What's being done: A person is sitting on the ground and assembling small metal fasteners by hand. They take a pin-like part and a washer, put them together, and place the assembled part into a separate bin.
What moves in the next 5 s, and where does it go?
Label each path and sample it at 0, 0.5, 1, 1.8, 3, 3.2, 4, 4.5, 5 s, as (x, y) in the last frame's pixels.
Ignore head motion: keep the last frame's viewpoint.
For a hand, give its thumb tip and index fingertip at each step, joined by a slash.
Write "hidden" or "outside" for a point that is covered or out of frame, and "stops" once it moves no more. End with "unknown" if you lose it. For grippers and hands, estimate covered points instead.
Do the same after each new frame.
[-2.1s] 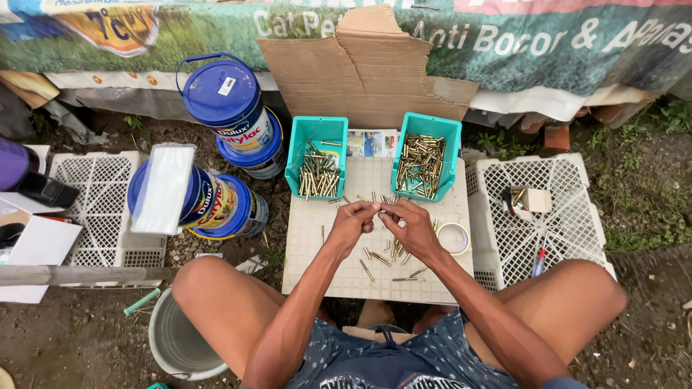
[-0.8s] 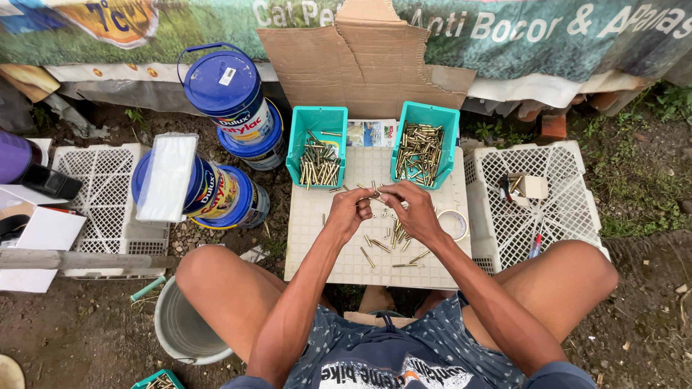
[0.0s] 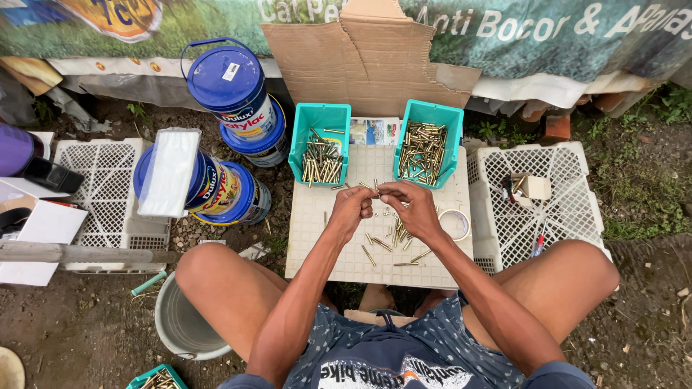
brass anchor bolt: (376, 194) (376, 193) (377, 191) (379, 197) (391, 188) (396, 188) (393, 187) (395, 188) (393, 197)
left hand: (376, 193)/(377, 195) (375, 191)/(374, 194) (376, 190)/(375, 194) (374, 193)/(377, 198) (376, 177)/(383, 192) (381, 181)/(388, 193) (379, 181)/(388, 190) (377, 180)/(386, 194) (385, 188)/(384, 205)
right hand: (383, 196)/(378, 186) (386, 193)/(378, 186) (383, 193)/(378, 187) (385, 194)/(384, 199) (399, 197)/(406, 186) (410, 182)/(408, 204) (407, 187)/(410, 199) (398, 199)/(408, 189) (403, 196)/(411, 202)

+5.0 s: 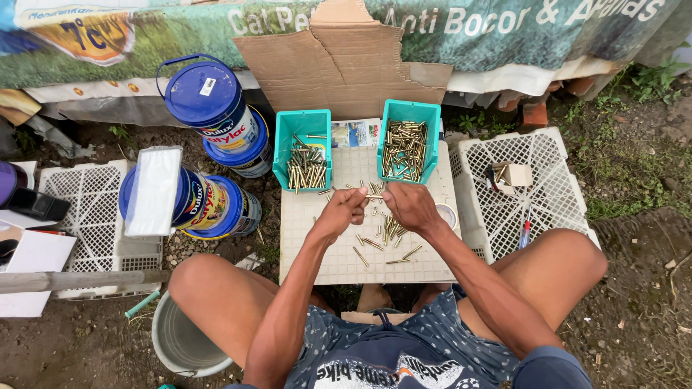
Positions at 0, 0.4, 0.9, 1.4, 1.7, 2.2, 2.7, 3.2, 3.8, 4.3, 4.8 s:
left hand: (366, 188)/(366, 205) (367, 190)/(365, 208) (371, 194)/(373, 206) (368, 190)/(361, 206) (368, 191)/(367, 209) (373, 193)/(368, 211) (373, 195)/(374, 210) (367, 189)/(365, 209) (369, 196)/(367, 213) (372, 197)/(370, 204) (373, 202)/(369, 202)
right hand: (384, 194)/(393, 200) (384, 194)/(395, 203) (393, 178)/(399, 204) (386, 197)/(393, 201) (392, 187)/(393, 199) (395, 195)/(402, 203) (394, 183)/(398, 204) (393, 181)/(398, 205) (389, 188)/(396, 204) (394, 179)/(396, 205) (389, 180)/(392, 204)

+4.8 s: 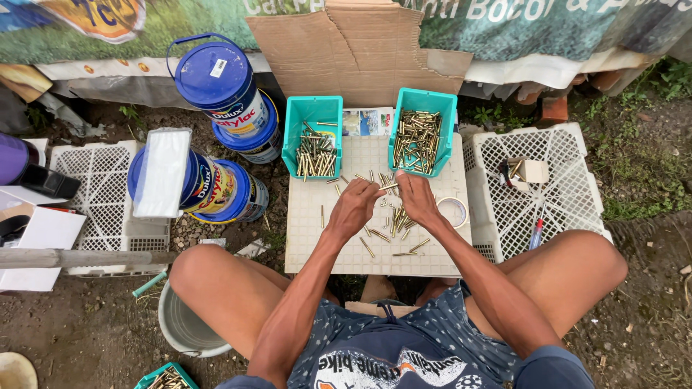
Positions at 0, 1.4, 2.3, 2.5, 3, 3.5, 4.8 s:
brass anchor bolt pin: hidden hidden hidden (349, 204) (348, 205) (345, 203) (358, 189)
brass anchor sleeve: hidden hidden hidden hidden hidden (415, 196) (405, 174)
left hand: (385, 192)/(380, 192) (364, 207)/(356, 207) (357, 203)/(360, 200) (357, 206)/(359, 203) (356, 207)/(358, 205) (352, 202)/(353, 201) (369, 186)/(371, 183)
right hand: (401, 170)/(403, 195) (407, 209)/(408, 208) (411, 198)/(406, 197) (394, 221)/(389, 218) (389, 224)/(388, 222) (413, 185)/(408, 188) (408, 172)/(405, 158)

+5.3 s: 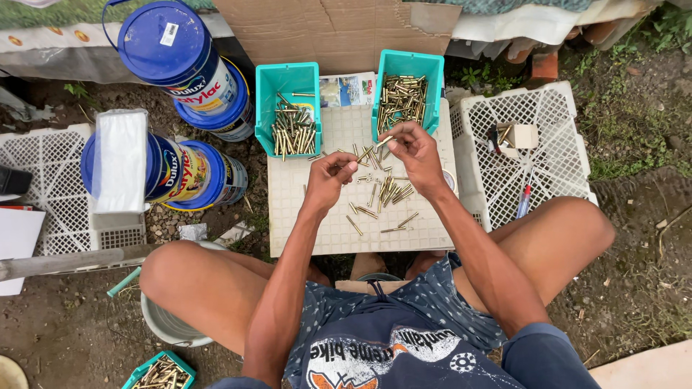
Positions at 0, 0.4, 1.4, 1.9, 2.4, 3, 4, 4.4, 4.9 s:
brass anchor bolt pin: (358, 160) (360, 161) (372, 169) (374, 171) (356, 169) (321, 167) stops
brass anchor sleeve: (384, 142) (373, 149) (377, 158) (379, 164) hidden hidden hidden hidden hidden
left hand: (356, 165)/(356, 160) (359, 166)/(360, 160) (373, 180)/(372, 164) (376, 183)/(376, 167) (355, 168)/(362, 169) (340, 158)/(341, 160) stops
right hand: (387, 142)/(390, 130) (376, 150)/(378, 138) (386, 143)/(384, 129) (380, 149)/(380, 137) (359, 169)/(360, 147) (399, 143)/(393, 135) (382, 143)/(387, 133) (384, 150)/(382, 135) (386, 149)/(383, 137)

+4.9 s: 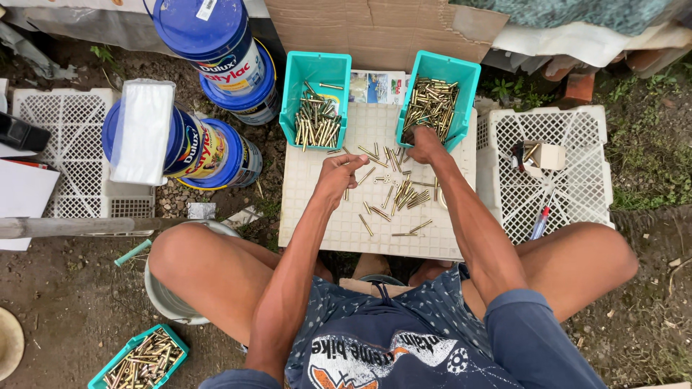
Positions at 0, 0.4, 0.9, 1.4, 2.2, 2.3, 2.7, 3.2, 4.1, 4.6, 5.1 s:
brass anchor bolt pin: (348, 162) (345, 164) (346, 164) (350, 165) (350, 164) (349, 164) (349, 165) (350, 164) (365, 163) (364, 169) (359, 169)
small metal nut: hidden hidden hidden hidden hidden hidden hidden hidden (374, 164) (372, 169) (392, 168)
right hand: (410, 151)/(408, 139) (406, 153)/(405, 143) (402, 146)/(408, 144) (383, 184)/(382, 177) (384, 200)/(383, 199) (377, 203)/(374, 200) (369, 204)/(365, 201) (367, 203)/(367, 198) (376, 165)/(381, 162) (367, 174)/(375, 167) (391, 171)/(393, 165)

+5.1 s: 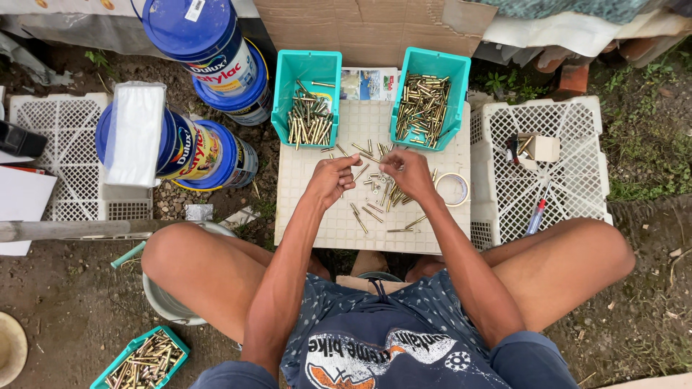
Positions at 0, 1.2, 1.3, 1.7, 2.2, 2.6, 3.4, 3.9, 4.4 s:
brass anchor bolt pin: (348, 165) (360, 165) (360, 165) (365, 164) (372, 167) (381, 156) (373, 161) stops
right hand: (380, 167)/(383, 161) (369, 167)/(367, 157) (370, 168)/(368, 158) (372, 164)/(371, 160) (381, 158)/(384, 177) (403, 144)/(405, 168) (374, 173)/(384, 156) (377, 168)/(392, 169) (381, 155)/(390, 174)

